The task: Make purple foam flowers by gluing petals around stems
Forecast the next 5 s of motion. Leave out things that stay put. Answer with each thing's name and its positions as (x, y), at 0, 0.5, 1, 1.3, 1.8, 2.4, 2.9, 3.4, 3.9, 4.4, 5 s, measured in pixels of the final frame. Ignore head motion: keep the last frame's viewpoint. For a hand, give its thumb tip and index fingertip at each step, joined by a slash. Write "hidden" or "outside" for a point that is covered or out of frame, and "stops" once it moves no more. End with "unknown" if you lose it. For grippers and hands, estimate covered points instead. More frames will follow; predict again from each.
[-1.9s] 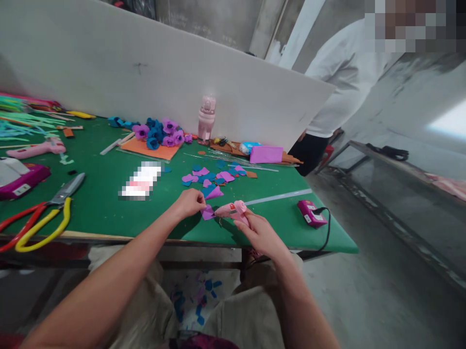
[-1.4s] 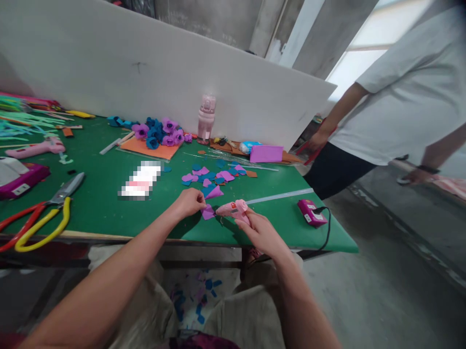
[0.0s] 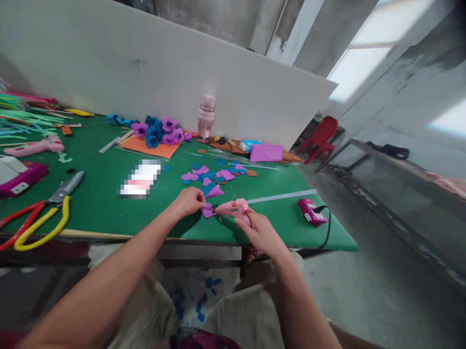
pink hot glue gun: (236, 208) (230, 211) (240, 208) (247, 206) (253, 192) (256, 198) stops
purple foam flower on a stem: (215, 191) (215, 191) (215, 192) (212, 189) (202, 178) (207, 182) (214, 182) (222, 197) (220, 189) (218, 187) (222, 189)
purple foam petal: (208, 210) (205, 211) (207, 211) (210, 212) (212, 205) (213, 204) (232, 185) (232, 183) (233, 185) (233, 185) (228, 186)
left hand: (208, 205)/(203, 208) (208, 205)/(203, 208) (207, 205)/(203, 208) (212, 205)/(207, 206) (212, 197)/(205, 198) (209, 198)/(207, 197) (207, 191)/(208, 193) (212, 196)/(213, 198) (215, 198)/(213, 199) (214, 197)/(213, 200) (217, 200)/(216, 204)
right hand: (237, 219)/(238, 225) (231, 222)/(231, 226) (240, 218)/(243, 225) (249, 211)/(245, 213) (255, 194)/(259, 205) (215, 200)/(215, 202) (237, 184)/(235, 188) (238, 184)/(234, 185) (238, 184)/(236, 187) (237, 184)/(234, 186) (232, 187)/(227, 189)

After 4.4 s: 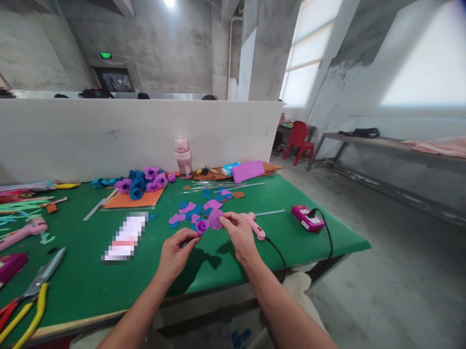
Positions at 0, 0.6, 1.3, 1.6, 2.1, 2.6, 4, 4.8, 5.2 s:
left hand: (200, 238)/(200, 241) (204, 240)/(204, 245) (207, 241)/(206, 243) (207, 242)/(206, 243) (207, 242)/(206, 243) (206, 241)/(206, 243) (204, 237)/(204, 238) (195, 230)/(195, 230) (197, 232)/(196, 232)
right hand: (219, 217)/(217, 220) (214, 223)/(211, 225) (213, 225)/(211, 228) (213, 225)/(211, 228) (212, 225)/(210, 228) (212, 224)/(210, 229) (199, 237)/(200, 224) stops

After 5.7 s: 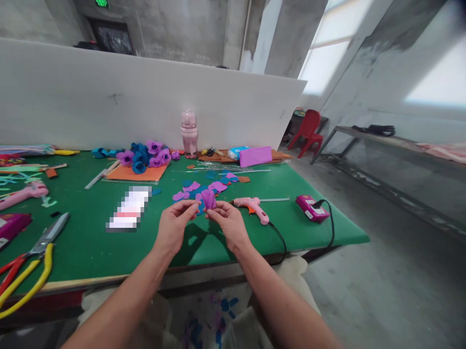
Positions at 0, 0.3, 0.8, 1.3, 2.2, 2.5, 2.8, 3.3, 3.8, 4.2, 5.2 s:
pink hot glue gun: (253, 206) (253, 206) (253, 206) (253, 206) (253, 206) (253, 206) (253, 206) (253, 206) (253, 198) (239, 187) (214, 202)
purple foam flower on a stem: (208, 199) (205, 201) (203, 201) (200, 199) (201, 203) (201, 203) (189, 193) (196, 199) (195, 197) (185, 196) (183, 196)
left hand: (199, 206)/(199, 204) (203, 208)/(203, 207) (206, 210)/(204, 210) (205, 208)/(199, 207) (206, 216)/(205, 212) (206, 216)/(205, 214) (198, 205)/(196, 205) (203, 212)/(196, 210) (201, 209)/(195, 209) (194, 205)/(188, 206) (193, 205)/(186, 207)
right hand: (206, 211)/(208, 205) (206, 213)/(207, 205) (205, 214)/(209, 208) (206, 215)/(202, 208) (202, 217)/(197, 217) (200, 219)/(197, 222) (214, 207)/(210, 209) (264, 206)/(267, 213) (255, 202)/(258, 209) (246, 192)/(234, 195) (219, 215)/(213, 207)

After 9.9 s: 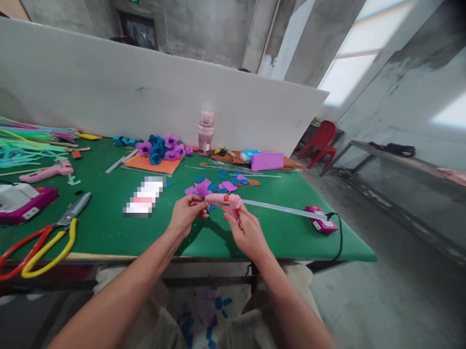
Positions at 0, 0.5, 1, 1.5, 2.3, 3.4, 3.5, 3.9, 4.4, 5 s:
pink hot glue gun: (229, 202) (228, 202) (228, 203) (229, 202) (243, 197) (261, 205) (263, 206) (272, 220) stops
purple foam flower on a stem: (202, 189) (202, 189) (202, 189) (203, 190) (202, 190) (201, 199) (201, 205) (210, 208) (219, 214) (221, 214)
left hand: (210, 203)/(204, 203) (210, 203)/(204, 203) (211, 203)/(204, 203) (210, 203)/(203, 203) (210, 201)/(204, 201) (211, 216)/(203, 215) (213, 225)/(205, 221) (223, 225)/(216, 220) (233, 233)/(225, 227) (234, 232)/(224, 228)
right hand: (227, 214)/(224, 205) (227, 214)/(224, 204) (227, 215)/(224, 203) (228, 215)/(225, 204) (245, 205)/(238, 206) (259, 205)/(262, 214) (261, 206)/(266, 213) (253, 221)/(242, 217) (235, 229)/(226, 220) (235, 231)/(228, 221)

